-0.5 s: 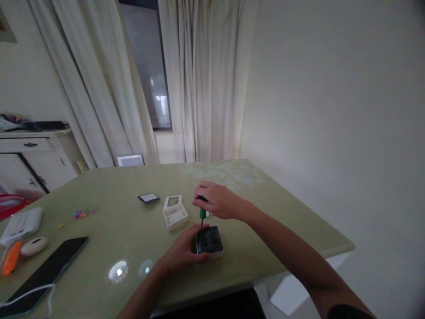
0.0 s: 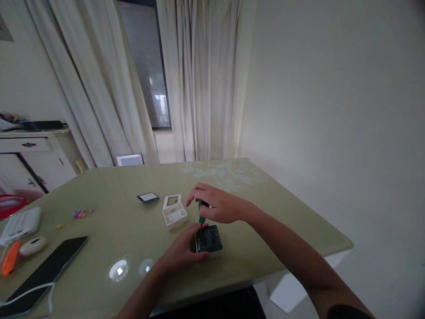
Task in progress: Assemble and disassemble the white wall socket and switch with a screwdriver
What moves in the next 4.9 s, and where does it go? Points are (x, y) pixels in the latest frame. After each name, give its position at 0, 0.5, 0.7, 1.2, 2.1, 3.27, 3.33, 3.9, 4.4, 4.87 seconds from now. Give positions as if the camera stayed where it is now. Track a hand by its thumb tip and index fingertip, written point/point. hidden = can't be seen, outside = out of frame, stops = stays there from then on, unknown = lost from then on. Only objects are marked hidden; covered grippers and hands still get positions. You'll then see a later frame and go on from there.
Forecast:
green-handled screwdriver: (202, 217) (202, 213) (198, 214) (201, 215) (200, 217) (200, 212) (200, 212) (201, 211) (223, 201) (233, 218)
right hand: (197, 206)/(190, 205) (193, 202)/(192, 200) (194, 209)/(188, 207) (191, 207)/(194, 206) (196, 210)/(183, 211) (193, 209)/(190, 203) (192, 206)/(194, 203) (195, 215)/(193, 208) (224, 187)/(224, 194) (245, 211)/(239, 214)

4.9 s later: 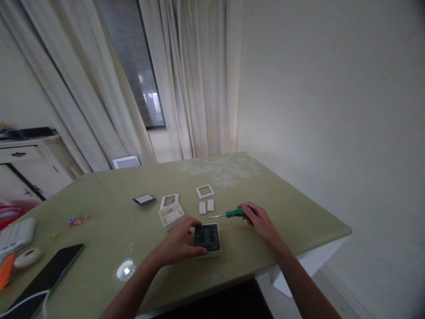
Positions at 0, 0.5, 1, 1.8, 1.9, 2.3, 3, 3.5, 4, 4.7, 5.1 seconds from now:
green-handled screwdriver: (230, 214) (224, 223) (220, 221) hidden hidden hidden (242, 209) (218, 209) (216, 210) (206, 211) (204, 210)
left hand: (203, 251)/(203, 228) (201, 247)/(207, 230) (198, 241)/(204, 240) (195, 243)/(206, 237) (195, 243)/(207, 237) (194, 245)/(206, 240) (209, 249)/(206, 224) stops
right hand: (242, 206)/(237, 209) (233, 227)/(229, 219) (208, 250)/(215, 218) (207, 248)/(218, 224) (207, 248)/(218, 225) (211, 252)/(218, 221) (246, 195)/(245, 197) (219, 194)/(221, 198) (216, 194)/(218, 198) (208, 200)/(197, 193) (204, 200)/(194, 186)

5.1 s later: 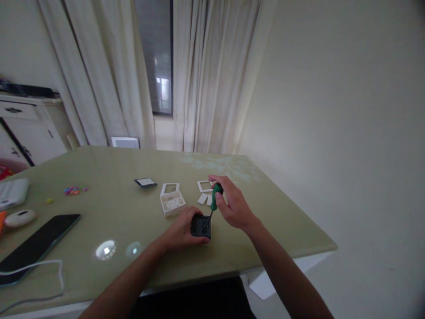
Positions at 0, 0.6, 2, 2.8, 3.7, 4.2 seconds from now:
green-handled screwdriver: (214, 202) (214, 201) (216, 201) (213, 200) (231, 195) (227, 220)
white square back box: (203, 241) (203, 240) (203, 241) (202, 240) (201, 239) (203, 231)
left hand: (205, 240)/(203, 218) (206, 239)/(203, 218) (205, 238)/(203, 218) (205, 237)/(202, 217) (205, 235)/(201, 215) (204, 231)/(202, 208)
right hand: (214, 193)/(207, 178) (214, 192)/(210, 183) (219, 189)/(211, 181) (211, 193)/(207, 183) (241, 186)/(244, 183) (232, 222)/(235, 217)

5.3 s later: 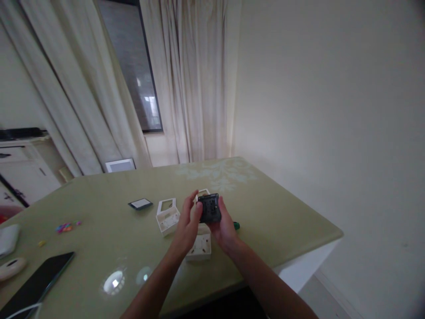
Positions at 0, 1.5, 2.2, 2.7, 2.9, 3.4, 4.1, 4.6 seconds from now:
black switch plate: (209, 208) (205, 200) (244, 225) (245, 226) (244, 225) (223, 204) (216, 189) (222, 188)
left hand: (198, 203)/(200, 192) (195, 203)/(198, 205) unknown
right hand: (218, 195)/(199, 197) (202, 205)/(200, 189) (245, 227)/(238, 217) (249, 230)/(241, 219) (248, 228)/(240, 219) (217, 210)/(217, 198) (212, 192)/(212, 185) (219, 186)/(220, 182)

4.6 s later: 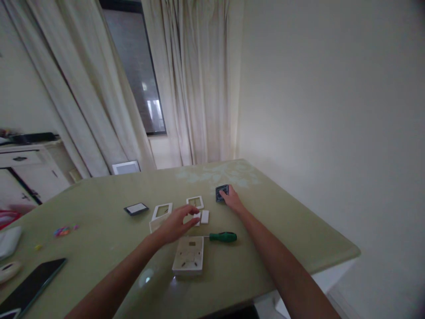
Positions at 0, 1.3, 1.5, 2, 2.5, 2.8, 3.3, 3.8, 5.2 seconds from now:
black switch plate: (222, 193) (221, 191) (220, 195) (217, 198) (215, 198) (215, 198) (214, 198) (215, 197) (206, 200)
white square back box: (189, 254) (221, 214) (221, 215) (218, 217) stops
left hand: (198, 219)/(198, 214) (224, 222)/(223, 205) (214, 224)/(216, 205) (155, 215)/(156, 208) (160, 220)/(158, 215) (157, 219)/(155, 215) (157, 219)/(155, 218) (158, 218)/(155, 217) (162, 223)/(157, 229)
right hand: (219, 191)/(221, 187) (221, 190)/(222, 186) (222, 190)/(224, 186) (219, 194)/(220, 190) (219, 195)/(219, 190) (219, 196)/(220, 193) (218, 197)/(219, 194) (221, 194)/(222, 190) (215, 197)/(214, 195)

